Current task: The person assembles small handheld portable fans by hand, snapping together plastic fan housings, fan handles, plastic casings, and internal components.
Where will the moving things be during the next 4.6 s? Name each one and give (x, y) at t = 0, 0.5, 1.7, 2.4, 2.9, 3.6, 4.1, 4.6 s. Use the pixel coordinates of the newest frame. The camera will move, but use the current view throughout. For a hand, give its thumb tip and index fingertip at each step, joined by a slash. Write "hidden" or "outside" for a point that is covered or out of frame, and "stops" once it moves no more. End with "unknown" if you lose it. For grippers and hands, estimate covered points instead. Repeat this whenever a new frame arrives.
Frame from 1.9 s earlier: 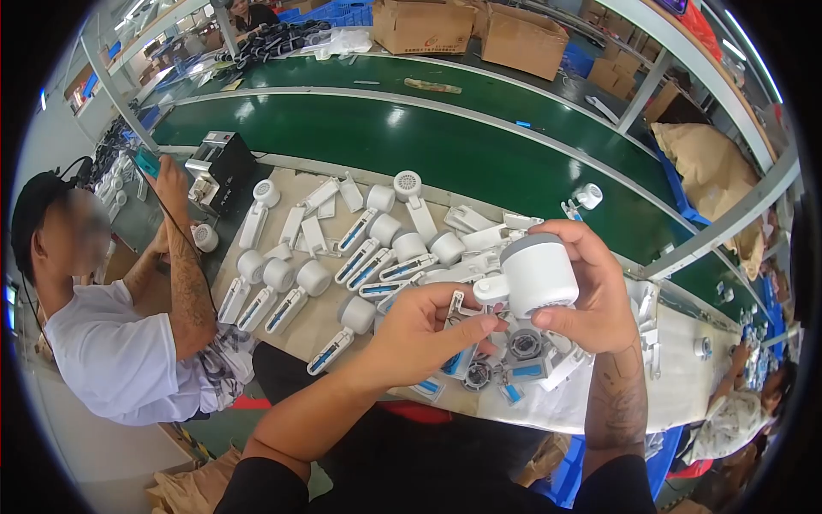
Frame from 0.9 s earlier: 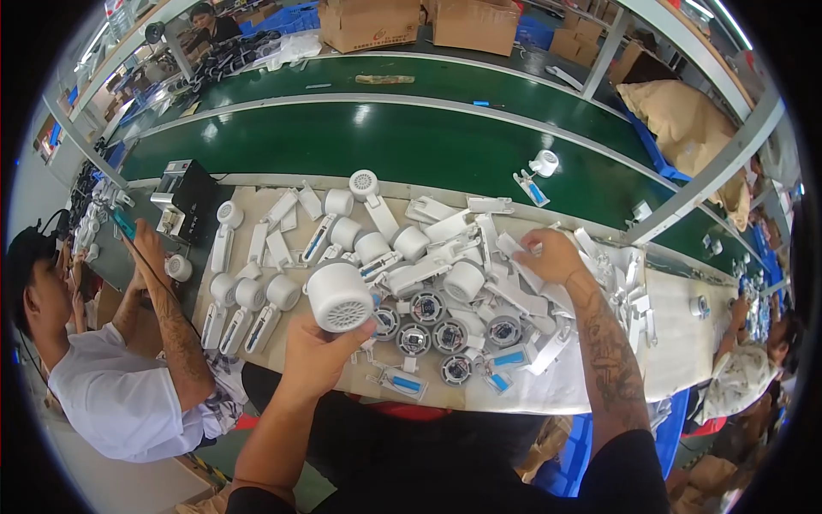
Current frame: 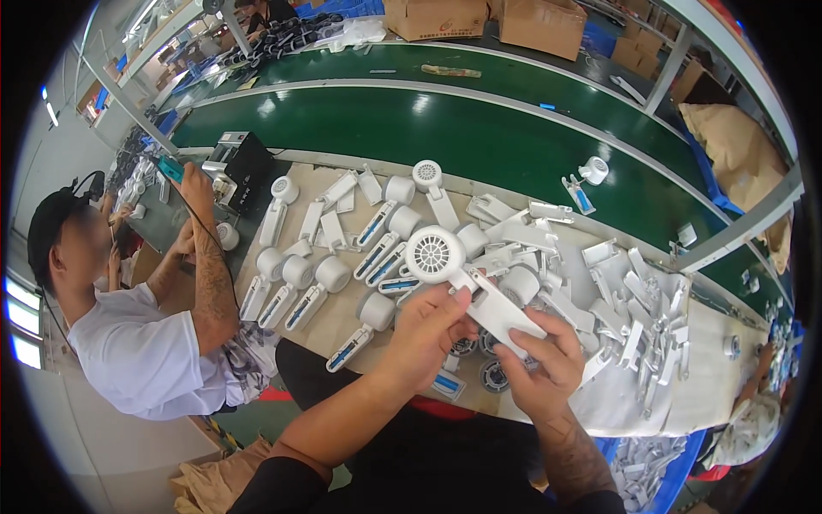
white handheld fan: (444, 266) (423, 267) (253, 211) (192, 234) stops
white handheld fan: (590, 173) (590, 173) (574, 152) (535, 269) (526, 283) (477, 299) (416, 270) (449, 268)
white plastic handle cover: (506, 320) (483, 318) hidden hidden hidden hidden hidden hidden
white plastic handle cover: hidden hidden hidden hidden hidden hidden (605, 250) (508, 315)
left hand: (461, 289)/(482, 285) (457, 304)/(468, 279) (252, 221)/(243, 210) (507, 297)/(515, 295) (514, 322)/(524, 304) (476, 323)/(486, 305) (443, 294)/(453, 286) (456, 282)/(484, 282)
right hand: (497, 351)/(513, 333) (490, 332)/(493, 331) (568, 161)/(581, 139) (560, 279)/(566, 219) (557, 290)/(554, 220) (585, 232)/(576, 207) (604, 260)/(608, 241) (493, 334)/(523, 306)

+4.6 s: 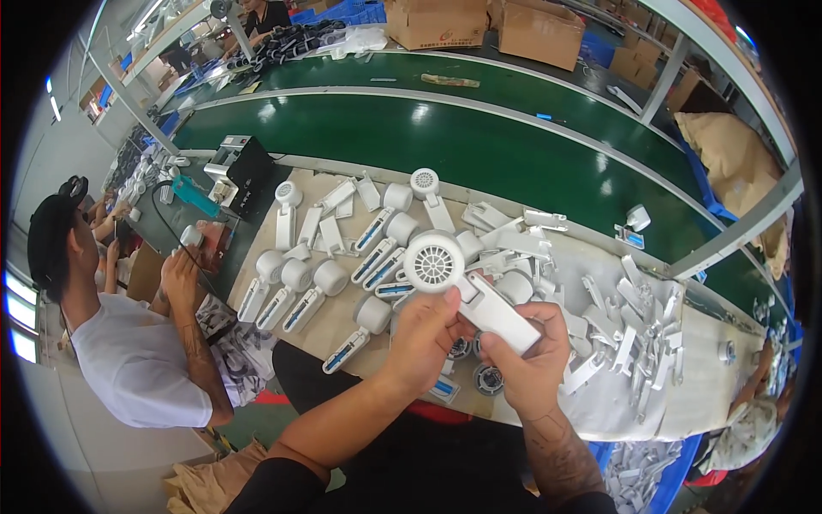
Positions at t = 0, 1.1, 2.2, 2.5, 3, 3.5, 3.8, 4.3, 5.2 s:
white handheld fan: (443, 271) (398, 278) (257, 227) stops
white handheld fan: (636, 222) (636, 222) (636, 222) (604, 207) (609, 200) (584, 300) (568, 306) (560, 312) (432, 270)
white plastic handle cover: (500, 317) (454, 322) (270, 264) (242, 254) stops
left hand: (450, 286)/(477, 287) (424, 310)/(436, 294) (246, 247)/(249, 244) (285, 340)/(290, 341) (373, 332)/(381, 322) (504, 283)/(540, 300) (517, 315)/(534, 314) (529, 343)/(536, 333) (440, 289)/(451, 281)
right hand: (486, 337)/(516, 310) (457, 343)/(463, 356) (576, 297)/(584, 294) (617, 211)/(607, 175) (613, 233)/(622, 195) (577, 321)/(590, 251) (565, 324)/(571, 246) (570, 327)/(561, 252) (534, 258)/(531, 232)

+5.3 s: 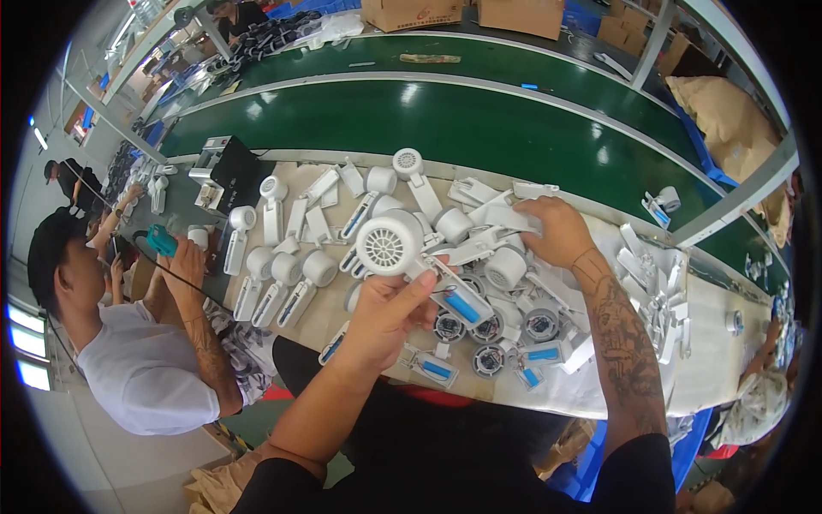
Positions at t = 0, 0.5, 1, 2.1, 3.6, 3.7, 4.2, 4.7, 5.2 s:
white handheld fan: (401, 254) (415, 260) (413, 260) (401, 261) (303, 163) (311, 162) stops
white handheld fan: (541, 329) (541, 329) (541, 329) (541, 329) (541, 329) (541, 329) (548, 316) (554, 312) (532, 293)
white plastic handle cover: (516, 220) (563, 228) (532, 291) (468, 285) hidden (296, 186) stops
left hand: (428, 272)/(444, 265) (430, 279)/(453, 269) (432, 278)/(451, 271) (444, 280)/(444, 252) (305, 178)/(296, 169) (332, 216)/(330, 210) (470, 350)/(469, 335) (505, 281)/(529, 294) (495, 311)/(512, 306)
right hand: (530, 238)/(520, 209) (551, 261)/(559, 212) (527, 283)/(516, 269) (484, 296)/(508, 290) (551, 336)/(564, 310) (546, 337)/(562, 305) (541, 327)/(557, 293) (598, 301)/(557, 274) (536, 332)/(546, 247)

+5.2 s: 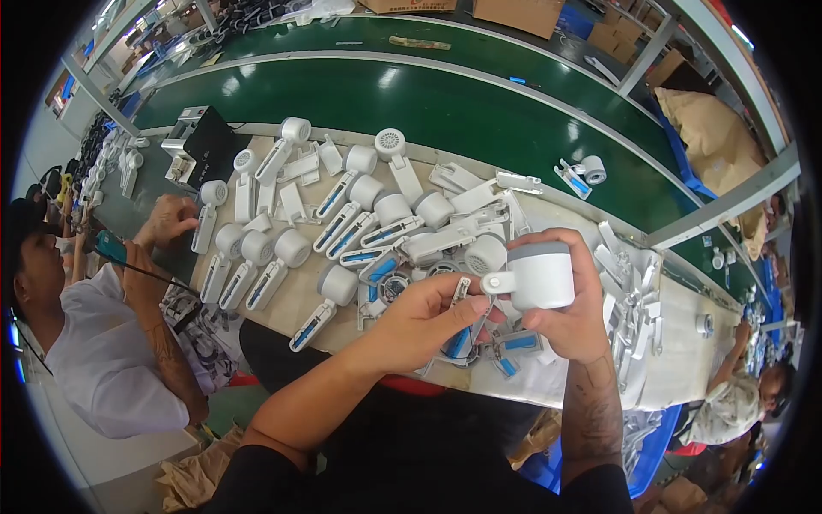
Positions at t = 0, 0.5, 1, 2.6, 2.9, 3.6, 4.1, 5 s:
white handheld fan: (523, 281) (525, 291) (497, 283) (370, 239) (357, 243) (359, 240) (206, 152) (178, 219)
white handheld fan: (587, 172) (587, 172) (587, 172) (587, 172) (587, 172) (587, 172) (587, 172) (515, 176)
white plastic handle cover: hidden hidden hidden (446, 289) (433, 285) (419, 289) (319, 255) (206, 212)
left hand: (483, 298)/(499, 294) (495, 312)/(499, 304) (489, 318)/(493, 319) (419, 279)/(425, 245) (406, 281)/(413, 246) (401, 272)/(418, 260) (215, 185)/(204, 182) (340, 203)/(355, 189)
right hand: (530, 321)/(536, 236) (537, 329)/(539, 245) (485, 300)/(486, 269) (466, 303)/(477, 286) (423, 304)/(436, 279) (426, 306)/(434, 312) (505, 170)/(501, 158) (542, 187)/(537, 159)

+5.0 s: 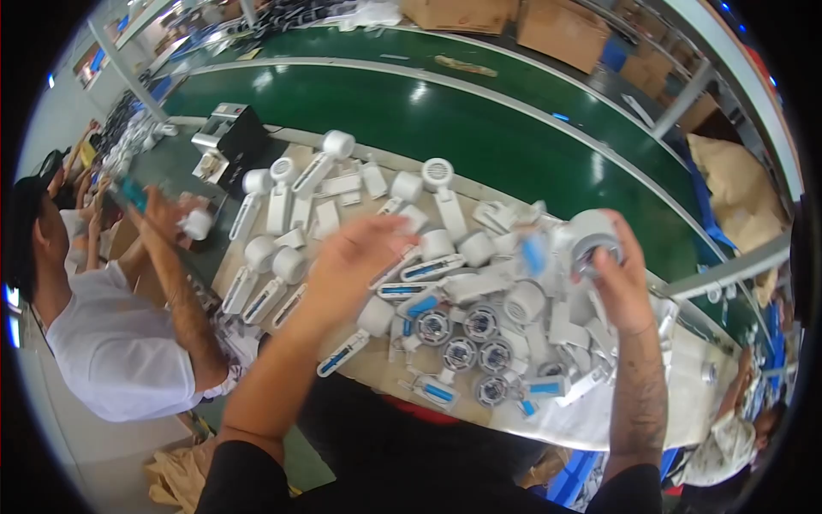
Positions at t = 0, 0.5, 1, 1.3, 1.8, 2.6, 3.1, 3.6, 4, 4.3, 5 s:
white handheld fan: (582, 244) (563, 374) (601, 382) (592, 389) (580, 367) (500, 317) (467, 324) (255, 160) (257, 193) (281, 208) (281, 208)
white handheld fan: (524, 303) (524, 303) (524, 303) (524, 303) (524, 303) (524, 303) (524, 303) (524, 303) (524, 303) (532, 304) (586, 331)
white plastic handle cover: hidden hidden hidden hidden hidden (542, 354) (511, 362) (388, 305) (315, 266) (267, 238) (267, 238)
left hand: (401, 241)/(413, 225) (509, 326)/(517, 318) (522, 356)/(533, 352) (529, 369)/(533, 362) (523, 360)/(527, 357) (474, 310)/(495, 307) (479, 337)/(489, 311) (277, 186)/(262, 189) (257, 198)/(246, 194) (453, 284)/(456, 255) (539, 361)/(550, 348)
right hand: (598, 251)/(593, 218) (551, 370)/(561, 323) (576, 353)/(611, 284) (575, 362)/(599, 296) (557, 328)/(563, 269) (525, 358)/(540, 328) (505, 363)/(507, 359) (564, 384)/(572, 365) (546, 384)/(569, 350) (524, 317)/(550, 291) (596, 341)/(602, 278)

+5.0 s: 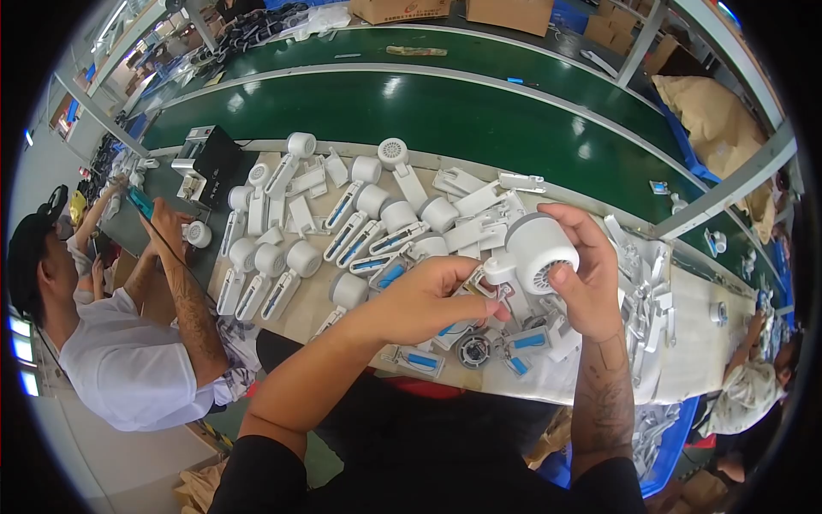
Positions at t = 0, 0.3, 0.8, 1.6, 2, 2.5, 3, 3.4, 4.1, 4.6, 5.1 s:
white handheld fan: (525, 260) (530, 280) (517, 289) (388, 245) (409, 242) (387, 248) (361, 263) (362, 257) (363, 243) (242, 182) (230, 216)
white plastic handle cover: hidden hidden hidden (521, 230) (496, 297) (457, 291) (428, 305) (424, 311) (421, 301) (276, 215) hidden
left hand: (495, 304)/(509, 292) (498, 309)/(507, 304) (511, 341)/(509, 328) (404, 264)/(420, 271) (419, 256)/(447, 255) (430, 280)/(436, 250) (403, 301)/(410, 256) (399, 298)/(404, 258) (396, 269)/(413, 254) (262, 204)/(254, 212) (223, 218)/(218, 220)
right hand: (546, 271)/(545, 209) (552, 289)/(543, 224) (516, 294)/(510, 233) (540, 244)/(528, 234) (514, 294)/(513, 297) (473, 308)/(484, 300) (452, 316)/(468, 289) (462, 306)/(470, 300) (456, 314)/(465, 291) (517, 323)/(517, 299) (598, 194)/(603, 189)

